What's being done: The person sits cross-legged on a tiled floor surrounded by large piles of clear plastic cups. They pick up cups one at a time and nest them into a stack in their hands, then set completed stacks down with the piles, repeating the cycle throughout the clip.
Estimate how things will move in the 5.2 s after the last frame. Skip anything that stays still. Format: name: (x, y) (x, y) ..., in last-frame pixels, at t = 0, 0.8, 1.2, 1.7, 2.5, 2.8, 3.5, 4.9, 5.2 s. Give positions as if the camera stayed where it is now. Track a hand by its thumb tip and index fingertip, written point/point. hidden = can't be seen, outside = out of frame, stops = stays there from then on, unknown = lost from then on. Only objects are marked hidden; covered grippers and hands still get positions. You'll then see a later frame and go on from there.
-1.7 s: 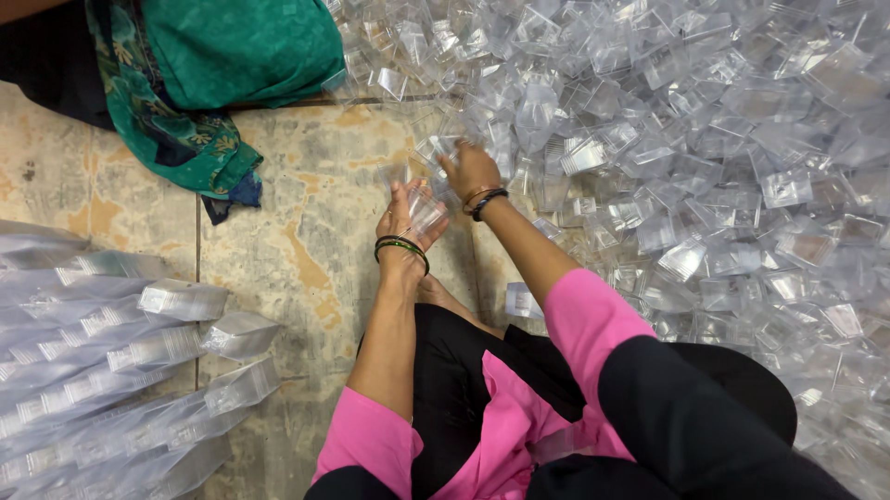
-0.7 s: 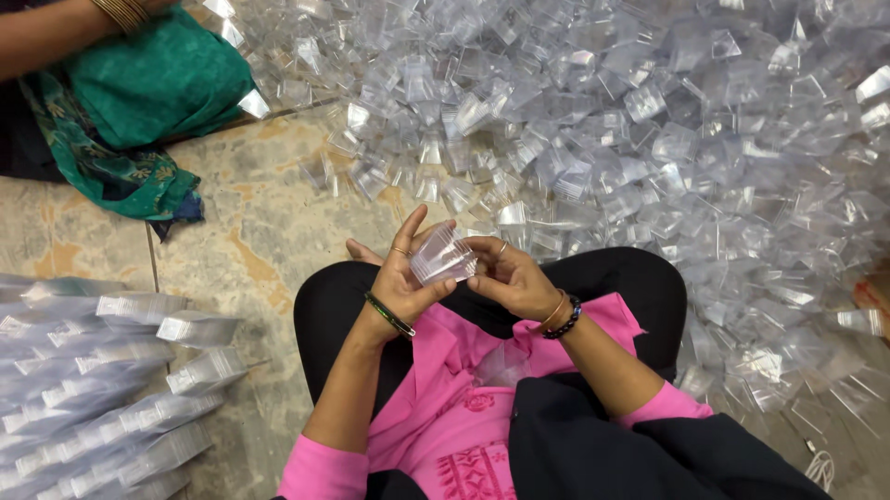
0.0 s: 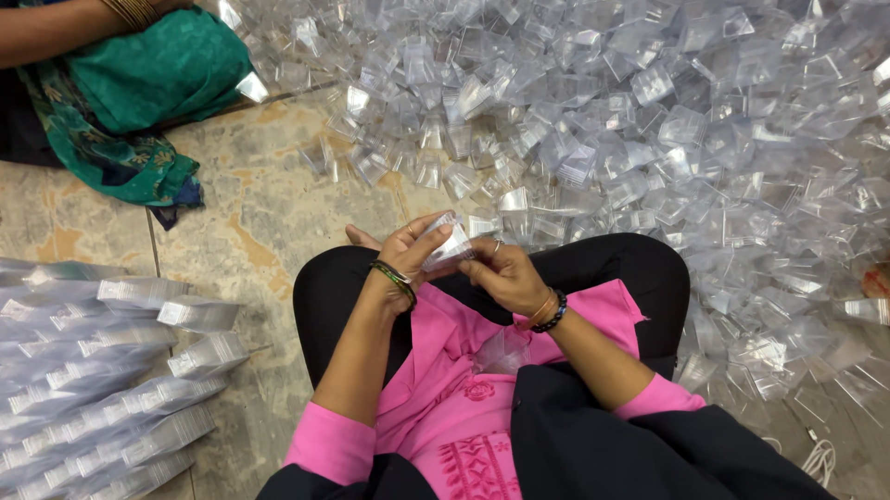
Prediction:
short stack of clear plastic cups: (446, 244) (452, 263) (458, 280) (437, 317) (427, 298) (459, 297) (467, 305) hidden hidden
left hand: (441, 230)/(449, 219) (451, 257)/(449, 248) (470, 270)/(459, 249) (448, 301)/(447, 280) (401, 265)/(429, 264) (434, 260)/(470, 270) (459, 297)/(470, 271) (456, 212)/(435, 187) (405, 183)/(398, 179)
right hand: (466, 266)/(457, 253) (499, 257)/(487, 249) (506, 294)/(492, 291) (521, 280)/(526, 264) (503, 225)/(500, 223) (491, 288)/(468, 278) (495, 315)/(481, 294) (483, 214)/(488, 211) (441, 175)/(440, 165)

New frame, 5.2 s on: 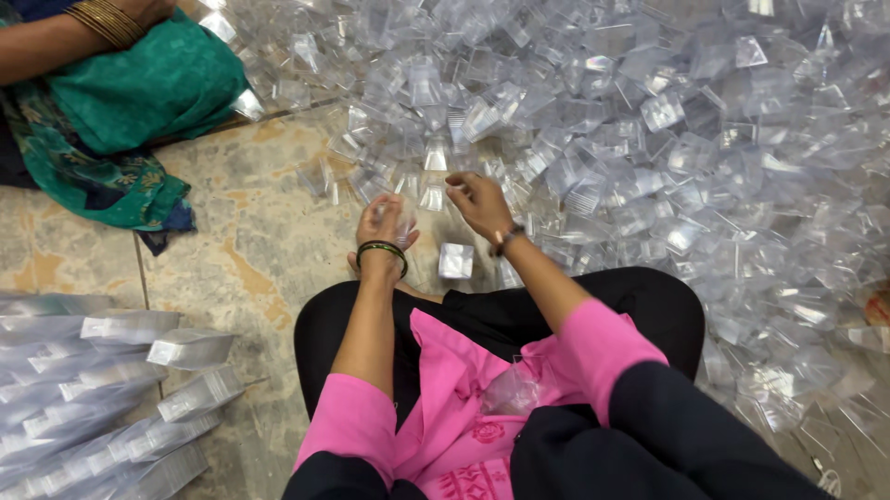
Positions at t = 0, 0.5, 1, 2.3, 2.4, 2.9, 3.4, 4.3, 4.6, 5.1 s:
tall stack of clear plastic cups: (455, 261) (455, 261) (455, 261) (455, 261) (454, 253) (500, 254) (502, 280) (231, 257) (197, 325) (216, 322)
short stack of clear plastic cups: (394, 222) (431, 221) (443, 225) (473, 217) hidden hidden hidden hidden hidden hidden
left hand: (404, 197)/(396, 192) (441, 214)/(423, 198) (411, 199)/(442, 203) (415, 270)/(411, 210) (434, 279)/(440, 221) (424, 227)/(462, 246) (452, 308)/(430, 237) (295, 237)/(263, 212) (277, 270)/(239, 250) (399, 229)/(403, 227)
right hand: (441, 190)/(440, 179) (448, 198)/(445, 198) (468, 206)/(460, 195) (478, 234)/(471, 224) (458, 253)/(443, 246) (527, 248)/(518, 239) (521, 290)/(518, 253) (486, 208)/(496, 192) (490, 170)/(496, 171) (456, 207)/(446, 190)

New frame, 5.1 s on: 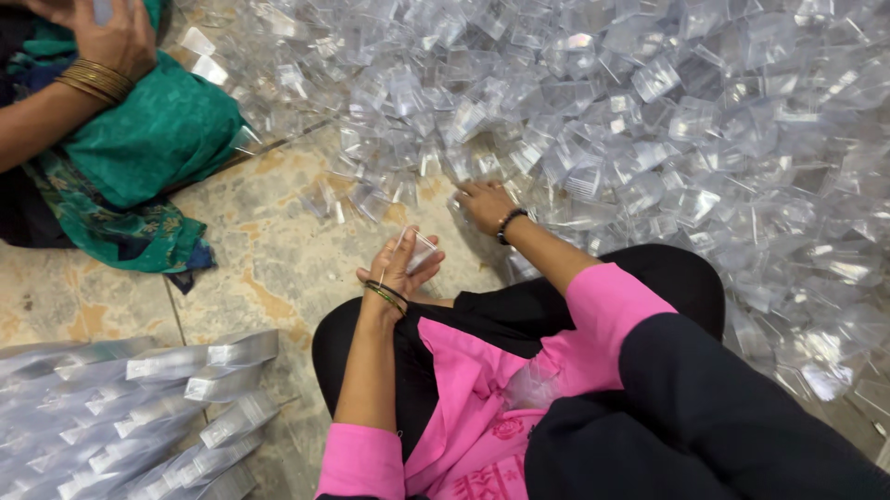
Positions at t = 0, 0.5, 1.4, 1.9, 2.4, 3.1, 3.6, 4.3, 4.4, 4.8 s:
tall stack of clear plastic cups: (419, 253) (457, 271) (446, 252) stops
short stack of clear plastic cups: hidden hidden hidden (485, 267) (496, 282) (469, 259) (479, 261) (505, 250) (498, 257) (496, 276)
short stack of clear plastic cups: hidden hidden hidden hidden hidden hidden hidden (440, 278) (452, 301) (452, 297)
left hand: (406, 236)/(412, 232) (435, 243)/(455, 234) (422, 210)/(423, 208) (473, 242)/(496, 258) (510, 295)/(495, 255) (440, 236)/(467, 235) (475, 260)/(463, 233) (451, 269)/(447, 242) (452, 270)/(472, 273) (479, 302)/(466, 268)
right hand: (461, 205)/(449, 190) (473, 239)/(461, 239) (503, 154)/(519, 108) (488, 254)/(480, 220) (499, 288)/(503, 245) (508, 247)/(499, 236) (506, 266)/(496, 259) (524, 268)/(512, 255) (523, 279)/(511, 259) (510, 303)/(496, 270)

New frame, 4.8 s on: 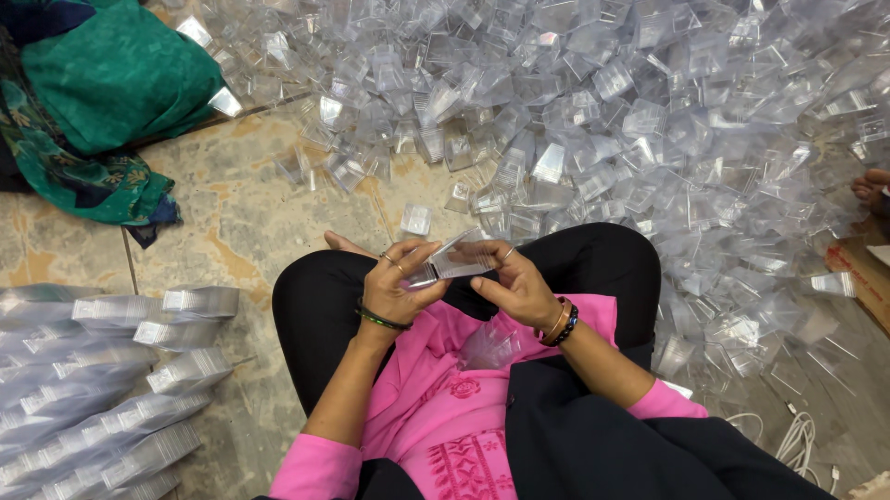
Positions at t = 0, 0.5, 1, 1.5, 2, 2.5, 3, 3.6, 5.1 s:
short stack of clear plastic cups: (463, 257) (426, 208) hidden hidden hidden hidden hidden hidden hidden
short stack of clear plastic cups: (420, 274) (349, 216) (394, 221) (442, 239) (434, 250) (435, 246) (420, 236) hidden hidden
left hand: (446, 281)/(435, 246) (342, 195)/(331, 186) (398, 203)/(391, 196) (430, 220)/(444, 214) (413, 224)/(445, 227) (404, 221)/(421, 221) (425, 236)/(436, 218) (418, 197)/(412, 193) (408, 209)/(387, 171)
right hand: (475, 284)/(464, 251) (425, 227)/(415, 216) (456, 209)/(446, 199) (475, 209)/(471, 223) (458, 264)/(458, 238) (452, 253)/(445, 234) (422, 252)/(417, 241) (444, 184)/(449, 183) (451, 229)/(440, 221)

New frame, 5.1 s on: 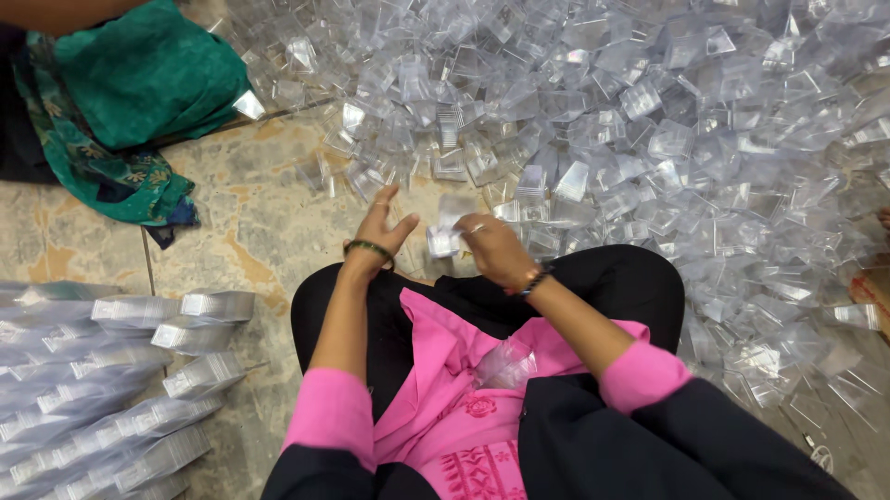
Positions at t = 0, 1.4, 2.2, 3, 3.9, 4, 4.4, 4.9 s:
tall stack of clear plastic cups: (444, 240) (444, 240) hidden (440, 238) (495, 262) (494, 267) (501, 306) (349, 265)
left hand: (425, 217)/(404, 177) (444, 233)/(465, 227) (472, 281)/(448, 198) (431, 269)/(433, 227) (438, 283)/(439, 238) (440, 291)/(440, 241) (442, 329)/(444, 272) (349, 225)/(327, 204)
right hand: (466, 238)/(456, 229) (498, 249)/(479, 238) (506, 276)/(495, 243) (446, 253)/(432, 245) (519, 275)/(516, 244) (516, 283)/(516, 244) (511, 281)/(501, 265) (504, 301)/(512, 267)

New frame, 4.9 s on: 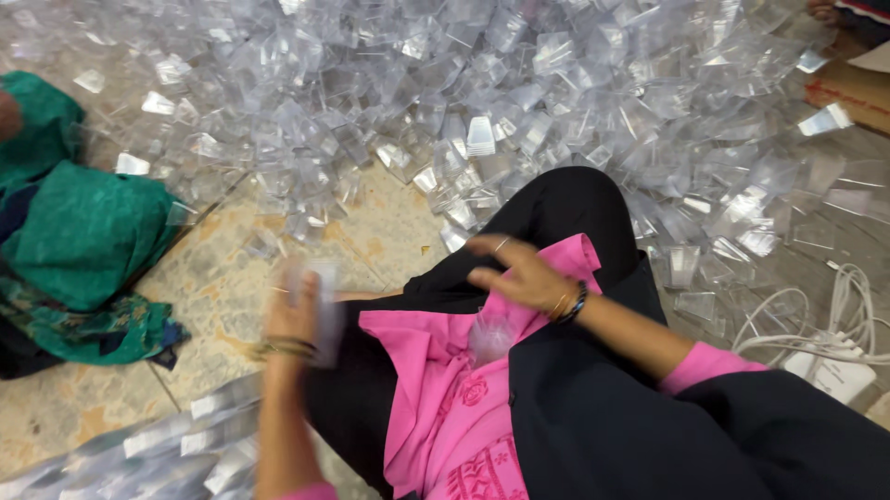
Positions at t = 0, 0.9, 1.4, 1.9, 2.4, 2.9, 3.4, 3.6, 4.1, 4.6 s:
tall stack of clear plastic cups: (320, 314) hidden hidden hidden hidden (246, 366) stops
short stack of clear plastic cups: hidden hidden hidden hidden (422, 206) (456, 258) (359, 257) (378, 263) (439, 273) (440, 285)
left hand: (314, 276)/(291, 267) (476, 251)/(456, 278) (508, 223)/(508, 237) (473, 165)/(492, 188) (426, 204)/(408, 193) (455, 270)/(439, 257) (342, 239)/(345, 234) (370, 243)/(363, 240) (410, 258)/(438, 250) (420, 265)/(431, 253)
right hand: (473, 278)/(468, 244) (587, 242)/(578, 254) (565, 233)/(556, 242) (480, 112)/(478, 130) (498, 197)/(506, 169) (478, 246)/(475, 239) (407, 229)/(425, 234) (403, 216)/(404, 217) (468, 269)/(451, 254) (461, 291)/(448, 271)

